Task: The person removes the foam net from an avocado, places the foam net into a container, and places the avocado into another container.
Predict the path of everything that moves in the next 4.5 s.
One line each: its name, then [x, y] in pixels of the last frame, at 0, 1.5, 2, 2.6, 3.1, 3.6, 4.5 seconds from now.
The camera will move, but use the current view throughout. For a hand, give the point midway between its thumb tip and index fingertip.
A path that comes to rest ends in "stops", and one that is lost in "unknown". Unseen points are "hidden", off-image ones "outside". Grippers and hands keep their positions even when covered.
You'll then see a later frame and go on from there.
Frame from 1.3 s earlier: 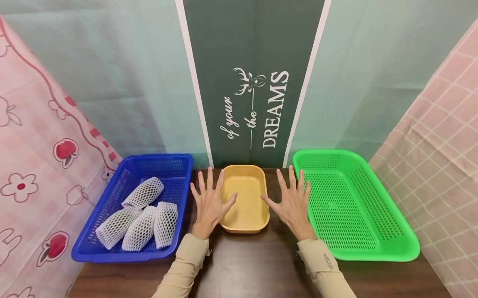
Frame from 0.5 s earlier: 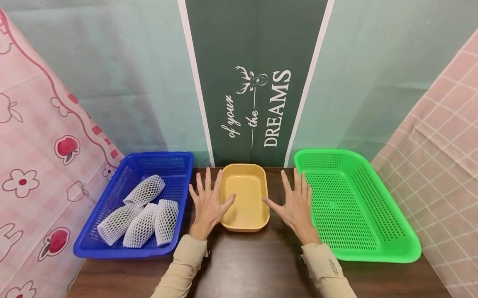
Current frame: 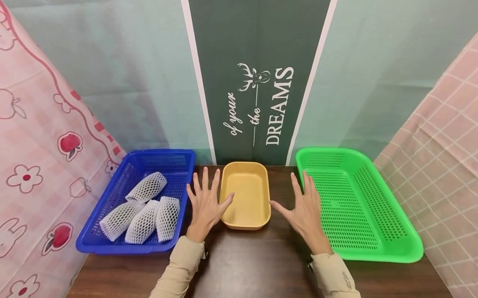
left hand: [230, 184] [200, 189] [193, 191] [187, 193] [181, 194] [174, 196] [172, 204]
right hand: [288, 189] [312, 205] [320, 208] [322, 214] [322, 218] [319, 223] [318, 224]

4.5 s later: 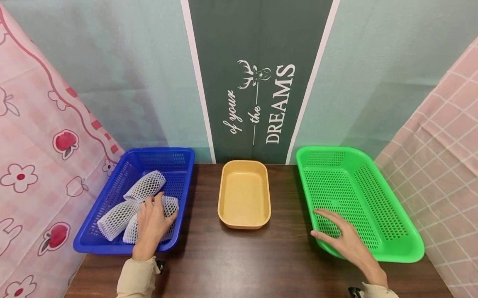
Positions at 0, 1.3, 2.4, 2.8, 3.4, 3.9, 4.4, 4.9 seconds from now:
dark green avocado: [170, 213] [170, 216] [169, 215] [169, 209] [169, 206] [170, 203] [175, 204] [186, 206]
white foam net: [170, 210] [173, 213] [170, 213] [171, 208] [172, 204] [174, 202] [180, 204] [190, 206]
left hand: [171, 204] [171, 216] [169, 217] [169, 211] [169, 208] [169, 204] [175, 205] [187, 207]

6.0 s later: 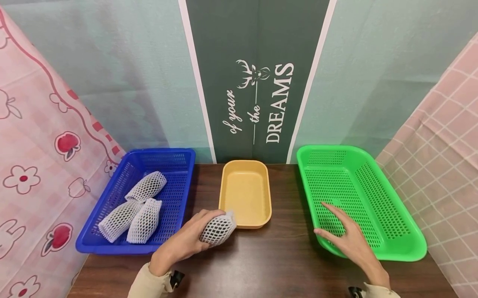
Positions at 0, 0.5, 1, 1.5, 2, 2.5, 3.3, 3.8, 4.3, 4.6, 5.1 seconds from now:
dark green avocado: [217, 230] [228, 246] [236, 250] [241, 252] [243, 255] [243, 255] [241, 253] stops
white foam net: [217, 229] [229, 245] [237, 250] [241, 252] [244, 255] [244, 255] [241, 253] [240, 252] stops
left hand: [222, 232] [232, 249] [238, 254] [242, 255] [245, 257] [250, 261] [241, 257] [239, 254] [238, 255] stops

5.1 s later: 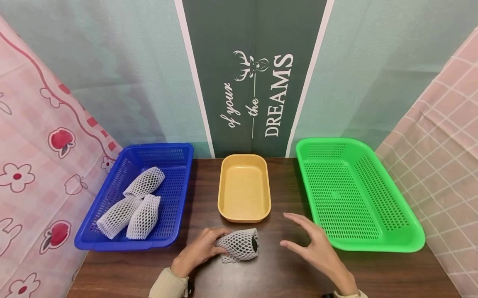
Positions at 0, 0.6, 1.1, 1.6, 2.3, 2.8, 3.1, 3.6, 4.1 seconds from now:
dark green avocado: [241, 244] [245, 245] [247, 245] [249, 244] [250, 245] [255, 245] [260, 244] [266, 241] [270, 241]
right hand: [288, 232] [270, 243] [258, 248] [257, 247] [255, 249] [258, 252] [263, 250] [268, 246] [271, 245]

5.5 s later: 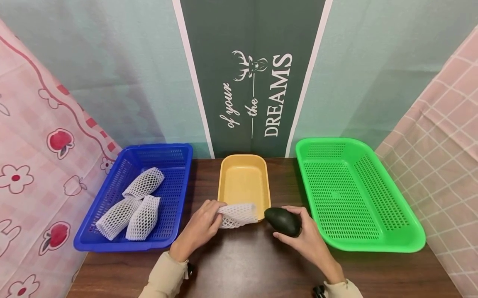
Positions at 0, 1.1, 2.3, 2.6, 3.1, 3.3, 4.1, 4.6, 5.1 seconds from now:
dark green avocado: [283, 221] [312, 207] [338, 207] [336, 209] [334, 213] [333, 215] [330, 215] [325, 216] [325, 216]
white foam net: [237, 215] [242, 204] [247, 205] [248, 207] [248, 209] [248, 209] [248, 205] [246, 202] [243, 203]
left hand: [228, 212] [234, 202] [241, 201] [241, 202] [243, 205] [243, 205] [246, 204] [244, 204] [241, 201]
right hand: [286, 224] [316, 206] [342, 205] [340, 209] [338, 216] [338, 217] [333, 215] [333, 210] [327, 204]

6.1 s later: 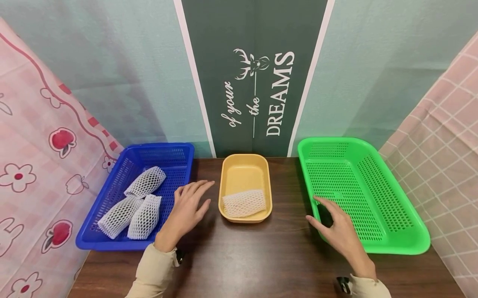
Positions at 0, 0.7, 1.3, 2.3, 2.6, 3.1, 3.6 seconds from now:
left hand: [215, 193] [194, 196] [185, 196] [170, 200] [164, 199] [156, 206] [157, 216]

